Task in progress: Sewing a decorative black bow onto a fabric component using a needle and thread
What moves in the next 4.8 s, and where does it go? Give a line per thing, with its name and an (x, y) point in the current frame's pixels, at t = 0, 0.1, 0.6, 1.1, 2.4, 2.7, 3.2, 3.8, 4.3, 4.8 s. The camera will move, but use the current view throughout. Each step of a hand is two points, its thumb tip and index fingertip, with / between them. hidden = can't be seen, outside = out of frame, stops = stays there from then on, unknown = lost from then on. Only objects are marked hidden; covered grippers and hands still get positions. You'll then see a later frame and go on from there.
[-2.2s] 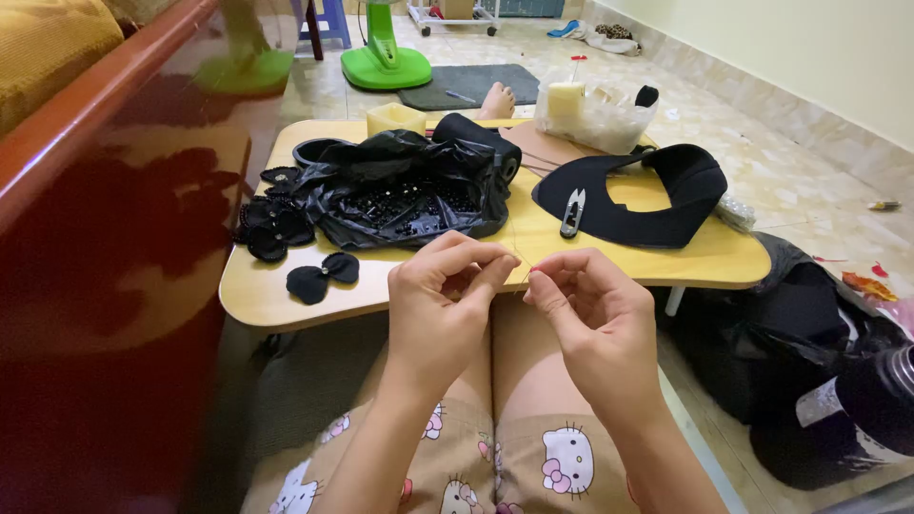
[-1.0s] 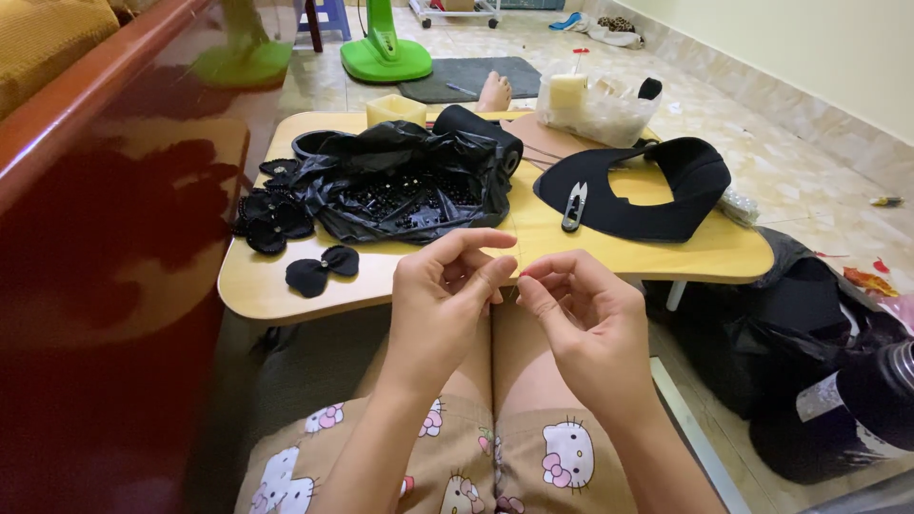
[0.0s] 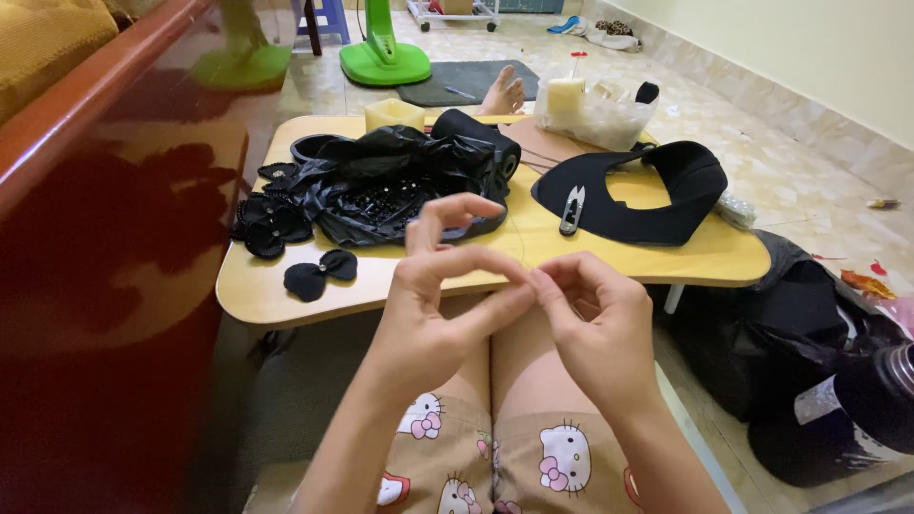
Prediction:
red-handled needle threader: (527, 288) (528, 287) (533, 280) (526, 285) (585, 299) (611, 271) (613, 244) (616, 202) stops
left hand: (531, 303)/(527, 293) (525, 332)/(526, 319) (527, 293)/(535, 281) (511, 275)/(515, 281) (419, 230)/(420, 231) (405, 221)/(407, 218) (514, 270)/(519, 262) (314, 213)/(311, 211) (456, 283)/(473, 286) (481, 293)/(485, 294)
right hand: (539, 280)/(533, 281) (543, 281)/(537, 280) (541, 270)/(525, 281) (538, 276)/(520, 288) (565, 306)/(569, 288) (602, 289)/(604, 273) (534, 179)/(507, 135) (564, 269)/(533, 284) (467, 265)/(458, 272) (496, 288)/(493, 304)

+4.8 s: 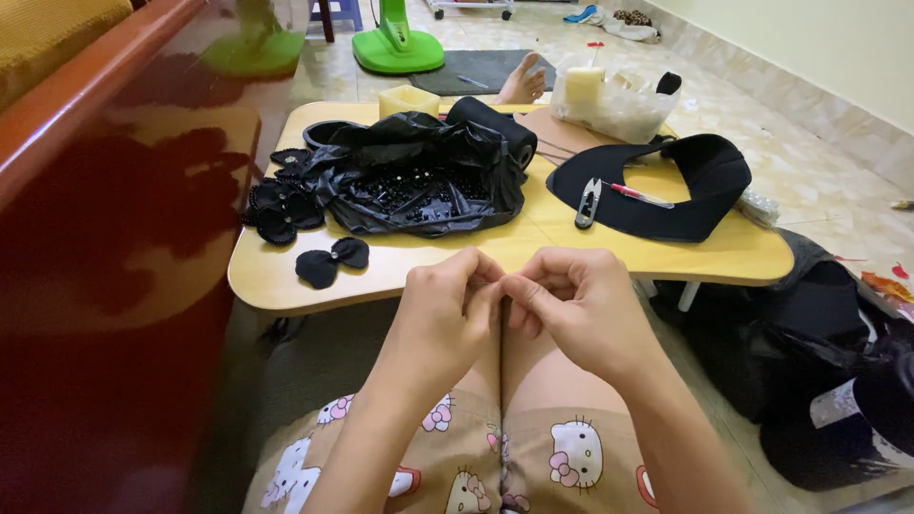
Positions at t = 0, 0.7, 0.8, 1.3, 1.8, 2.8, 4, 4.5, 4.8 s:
sewing needle with thread: hidden (597, 217) (627, 210) (729, 218) (718, 217) (709, 227) (720, 231) (753, 232) (755, 232)
left hand: (497, 287)/(502, 288) (476, 296)/(484, 302) (464, 291)/(470, 302) (375, 274)/(386, 290) (298, 211)/(319, 229) (354, 237)/(337, 215) (308, 228)/(287, 225) (324, 247)/(305, 240) (347, 246)/(346, 232)
right hand: (512, 283)/(508, 299) (599, 224)/(580, 241) (632, 216)/(607, 235) (745, 224)/(726, 233) (727, 230)/(709, 242) (722, 234)/(700, 242) (741, 236)/(719, 241) (775, 238)/(754, 242) (777, 237)/(757, 248)

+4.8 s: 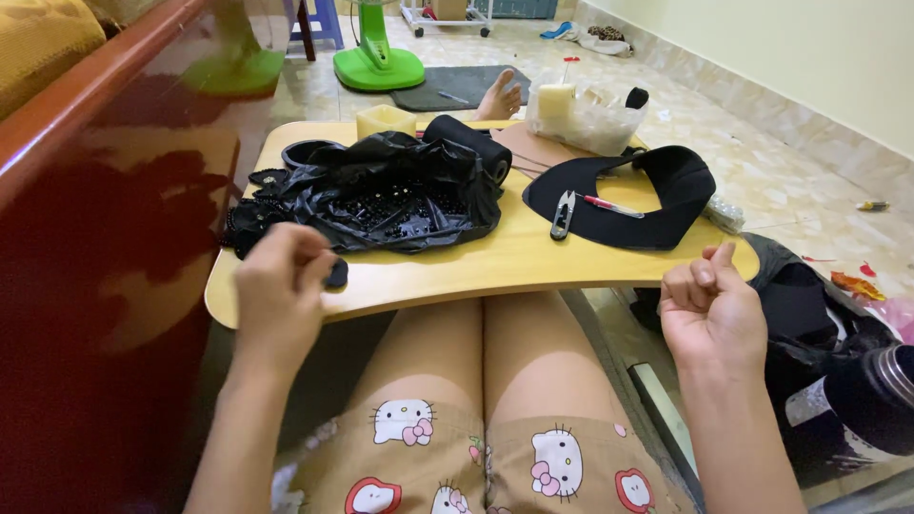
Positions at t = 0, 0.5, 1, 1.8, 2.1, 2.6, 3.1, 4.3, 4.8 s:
sewing needle with thread: (718, 236) (656, 181) (674, 199) (711, 237) (678, 224) (648, 208) (649, 212) (644, 217) (630, 223)
left hand: (323, 263)/(322, 250) (606, 267)/(659, 300) (551, 211)/(574, 212) (480, 216)/(502, 218) (447, 231)/(470, 234) (561, 259)/(573, 252) (607, 309)/(605, 318) (591, 323)/(594, 323) (601, 323)/(588, 346)
right hand: (738, 240)/(721, 251) (676, 182)/(649, 207) (694, 204)/(668, 226) (733, 236)/(707, 251) (690, 232)/(671, 246) (659, 215)/(641, 225) (664, 217)/(641, 232) (656, 226)/(637, 238) (646, 225)/(625, 242)

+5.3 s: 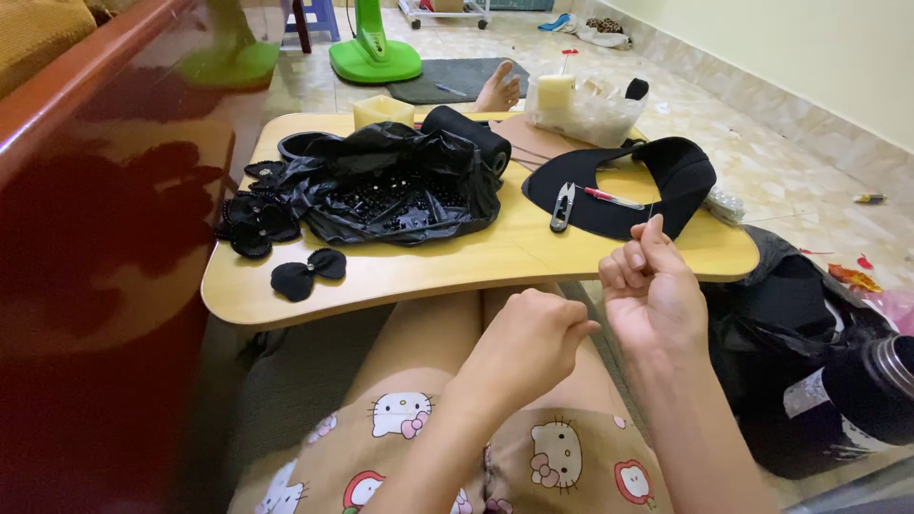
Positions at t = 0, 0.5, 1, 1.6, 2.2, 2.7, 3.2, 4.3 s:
sewing needle with thread: (651, 208) (669, 198) (624, 198) (632, 205) (672, 226) (649, 267) hidden hidden
left hand: (582, 323)/(572, 336) (556, 321)/(541, 332) (631, 305)/(652, 343) (591, 253)/(604, 266) (534, 223)/(546, 221) (526, 202)/(511, 217) (552, 213)/(553, 217) (551, 212)/(552, 221)
right hand: (664, 210)/(642, 227) (683, 204)/(660, 220) (634, 209)/(619, 233) (639, 208)/(620, 231) (681, 227)/(663, 250) (663, 262)/(655, 279) (625, 319)/(617, 293) (574, 284)/(569, 287)

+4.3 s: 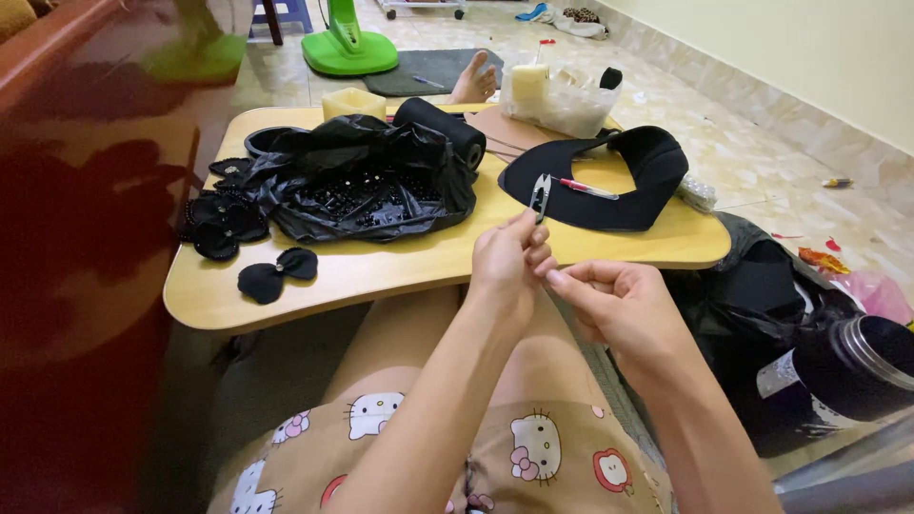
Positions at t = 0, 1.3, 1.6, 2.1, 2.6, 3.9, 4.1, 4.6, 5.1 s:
sewing needle with thread: hidden hidden hidden (505, 251) (518, 275) hidden hidden hidden hidden
left hand: (528, 208)/(530, 217) (527, 225)/(531, 263) (473, 174)/(487, 209) (453, 176)/(470, 192) (444, 157)/(461, 166) (462, 193)/(471, 215) (461, 197)/(470, 230) (440, 229)/(443, 259) (445, 244)/(449, 267)
right hand: (551, 281)/(547, 284) (555, 183)/(548, 199) (557, 215)/(543, 238) (505, 258)/(498, 283) (523, 287)/(522, 308) (499, 227)/(481, 227) (481, 225)/(470, 230) (463, 248)/(466, 247) (440, 219)/(445, 236)

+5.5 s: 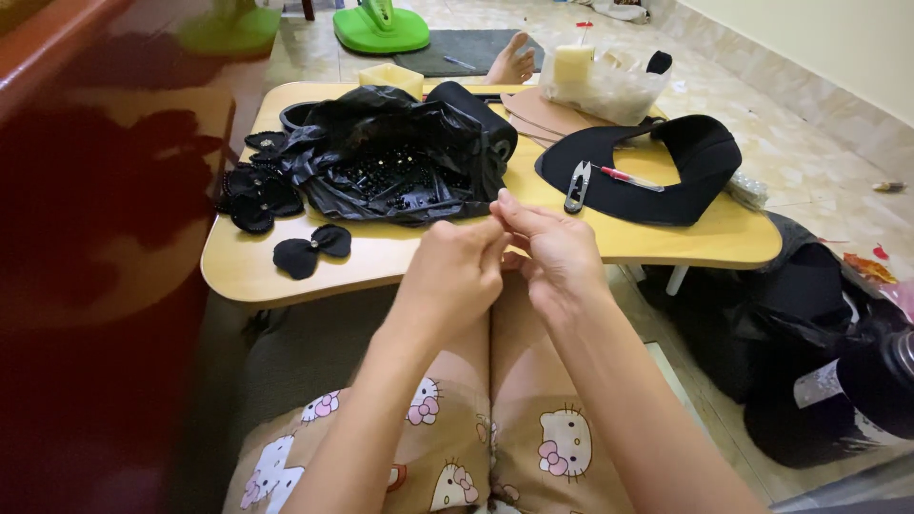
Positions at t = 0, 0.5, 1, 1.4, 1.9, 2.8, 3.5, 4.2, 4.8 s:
metal thread snips: (577, 187) (577, 187) (577, 187) (577, 187) (577, 187) (577, 187) (577, 187) (580, 159) (521, 260)
left hand: (502, 242)/(496, 261) (532, 266)/(533, 293) (493, 215)/(510, 214) (535, 248)/(529, 224) (529, 261)/(525, 240) (495, 210)/(503, 211) (505, 220)/(503, 225) (495, 242)/(495, 241) (482, 246)/(480, 245)
right hand: (495, 195)/(498, 210) (561, 207)/(553, 220) (537, 212)/(526, 223) (543, 214)/(531, 221) (524, 201)/(517, 212) (492, 205)/(497, 209) (503, 205)/(505, 218) (594, 170)/(599, 174) (512, 231)/(512, 271)

